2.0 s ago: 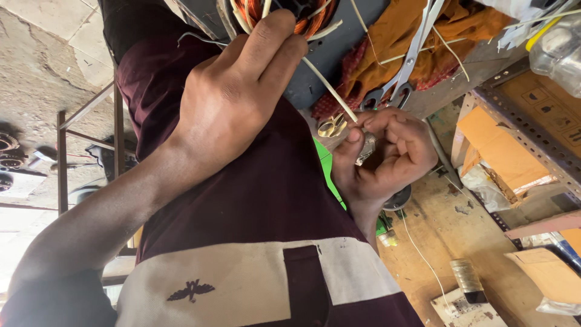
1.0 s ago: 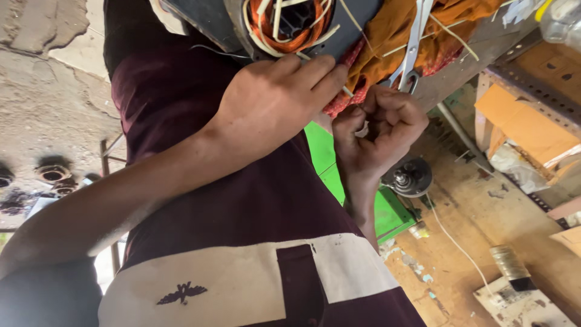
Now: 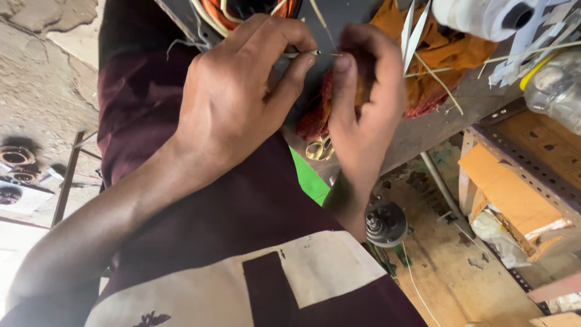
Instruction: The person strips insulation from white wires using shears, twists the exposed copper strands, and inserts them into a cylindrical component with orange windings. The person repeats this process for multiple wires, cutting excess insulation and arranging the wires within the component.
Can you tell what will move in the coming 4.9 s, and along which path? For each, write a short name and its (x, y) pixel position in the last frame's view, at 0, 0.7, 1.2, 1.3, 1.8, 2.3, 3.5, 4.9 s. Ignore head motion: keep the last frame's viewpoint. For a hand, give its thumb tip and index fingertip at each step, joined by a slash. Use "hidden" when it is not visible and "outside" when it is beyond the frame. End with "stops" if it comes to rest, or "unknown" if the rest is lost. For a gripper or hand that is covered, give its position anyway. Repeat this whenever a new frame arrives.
thick white sleeved lead wire: (298, 55) (313, 46) (310, 53) (309, 55) (299, 52) hidden hidden (296, 32)
thin cream sleeved lead wire: (319, 15) (305, 14) outside outside outside outside outside outside
left hand: (306, 61)/(298, 48) (308, 44)/(301, 25) (317, 42)/outside (318, 39)/(328, 2) (321, 35)/(313, 14) (312, 33)/(308, 13) (304, 38)/(306, 11) (302, 44)/(305, 23)
right hand: (349, 63)/(355, 48) (335, 50)/(321, 55) (328, 65)/(322, 61) (325, 68)/(321, 64) (324, 72)/(324, 67) (312, 50)/(315, 39) (294, 85)/(296, 76) (292, 92)/(301, 82)

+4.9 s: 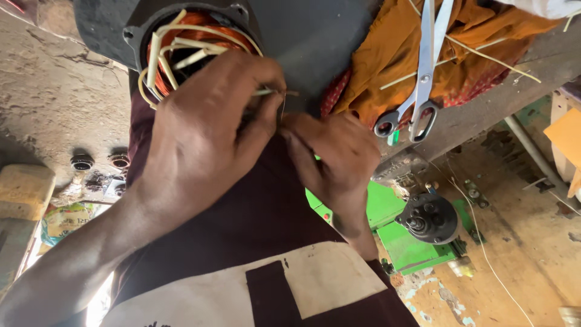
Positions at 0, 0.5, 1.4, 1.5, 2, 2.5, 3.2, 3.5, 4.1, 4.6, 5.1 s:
thin cream sleeved lead wire: (253, 45) (251, 44) (246, 37) (248, 38) (250, 38) (248, 36) (244, 37) (252, 42) (250, 38) stops
right hand: (287, 127)/(292, 120) (289, 84)/(290, 70) (288, 98)/(291, 85) (290, 105)/(293, 95) (291, 114)/(291, 107) (294, 74)/(290, 67) (301, 83)/(300, 80) (295, 116)/(296, 107) (286, 73)/(284, 64) (288, 107)/(287, 100) (298, 82)/(297, 71)

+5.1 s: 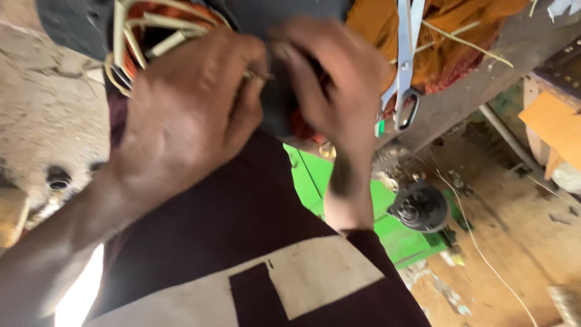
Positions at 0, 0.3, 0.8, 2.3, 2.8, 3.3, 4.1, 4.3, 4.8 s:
right hand: (279, 65)/(278, 52) (282, 75)/(283, 66) (284, 110)/(284, 103) (271, 95)/(274, 75) (268, 87)/(286, 74) (274, 88)/(288, 63) (275, 76)/(274, 64) (282, 68)/(279, 58) (281, 81)/(299, 66)

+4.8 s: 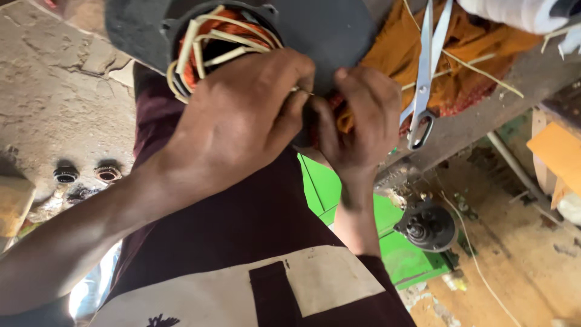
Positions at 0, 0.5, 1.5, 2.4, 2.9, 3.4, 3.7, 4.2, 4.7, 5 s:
steel scissors with dark handles: (423, 88) (423, 88) (414, 120) (311, 104) (370, 44) (358, 39) (358, 39) (358, 39) (358, 39) hidden
thick white sleeved lead wire: (296, 89) (268, 89) (273, 89) (279, 93) (288, 83) (284, 94) (284, 94) (288, 84) (285, 78) (285, 67)
thin cream sleeved lead wire: (275, 39) (267, 41) (265, 33) (268, 37) (279, 39) (290, 74) (284, 77) (299, 61) (289, 61) hidden
left hand: (297, 94)/(297, 84) (283, 98)/(288, 84) (296, 94)/(295, 78) (300, 99)/(300, 75) (288, 92)/(291, 65) (274, 79)/(278, 75) (283, 86)/(276, 74) (275, 68)/(305, 34) (285, 49)/(303, 31) (276, 50)/(297, 47)
right hand: (312, 94)/(332, 83) (335, 107)/(327, 100) (376, 166)/(413, 136) (272, 154)/(320, 104) (355, 95)/(381, 69) (306, 75)/(320, 73) (310, 83)/(313, 82) (262, 102)/(281, 87) (261, 92)/(278, 80) (257, 86)/(270, 77)

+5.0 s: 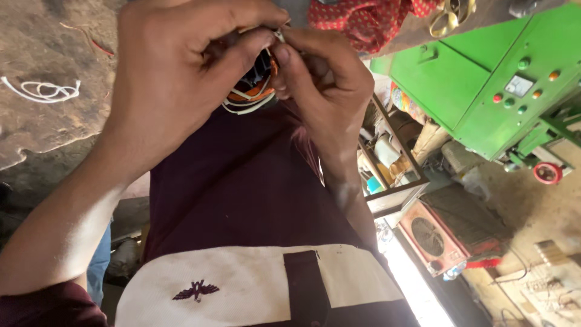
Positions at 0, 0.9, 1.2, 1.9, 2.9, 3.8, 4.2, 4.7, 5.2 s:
thick white sleeved lead wire: (281, 37) (274, 39) (276, 46) (269, 32) hidden (277, 40) (271, 39) (268, 38) (266, 38)
left hand: (263, 35)/(273, 17) (261, 24)/(261, 24) (250, 25)/(249, 21) (243, 42)/(252, 19) (244, 55)/(249, 29) (231, 53)/(243, 26) (243, 65)/(250, 27) (245, 58)/(248, 23) (245, 55)/(246, 28)
right hand: (286, 57)/(290, 40) (276, 58)/(280, 44) (281, 65)/(285, 45) (278, 50)/(279, 43) (283, 48)/(283, 54) (276, 61)/(285, 42) stops

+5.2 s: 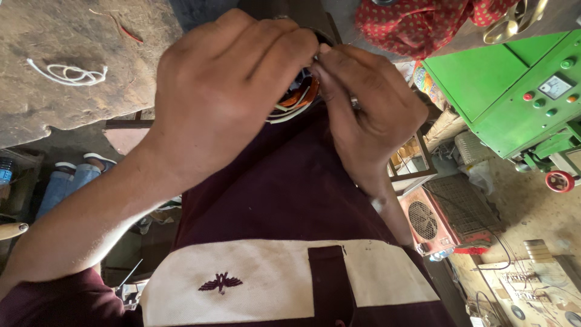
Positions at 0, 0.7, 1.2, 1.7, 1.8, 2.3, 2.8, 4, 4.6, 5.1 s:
thin cream sleeved lead wire: hidden (300, 69) (297, 45) (311, 48) (308, 51) (297, 66) (287, 80) (291, 75) (287, 42) (303, 58)
left hand: (289, 67)/(296, 43) (285, 57)/(292, 48) (294, 57)/(294, 43) (290, 62)/(296, 42) (293, 61)/(298, 43) (290, 53)/(290, 40) (288, 53)/(288, 44) (285, 53)/(290, 44) (300, 55)/(296, 31) (290, 49)/(291, 42)
right hand: (318, 66)/(329, 52) (315, 62)/(325, 52) (319, 59)/(330, 51) (325, 50)/(332, 41) (325, 50)/(333, 42) (317, 56)/(332, 44) (316, 57)/(325, 49) (310, 57)/(325, 39) (318, 50)/(328, 40) (318, 52)/(334, 39)

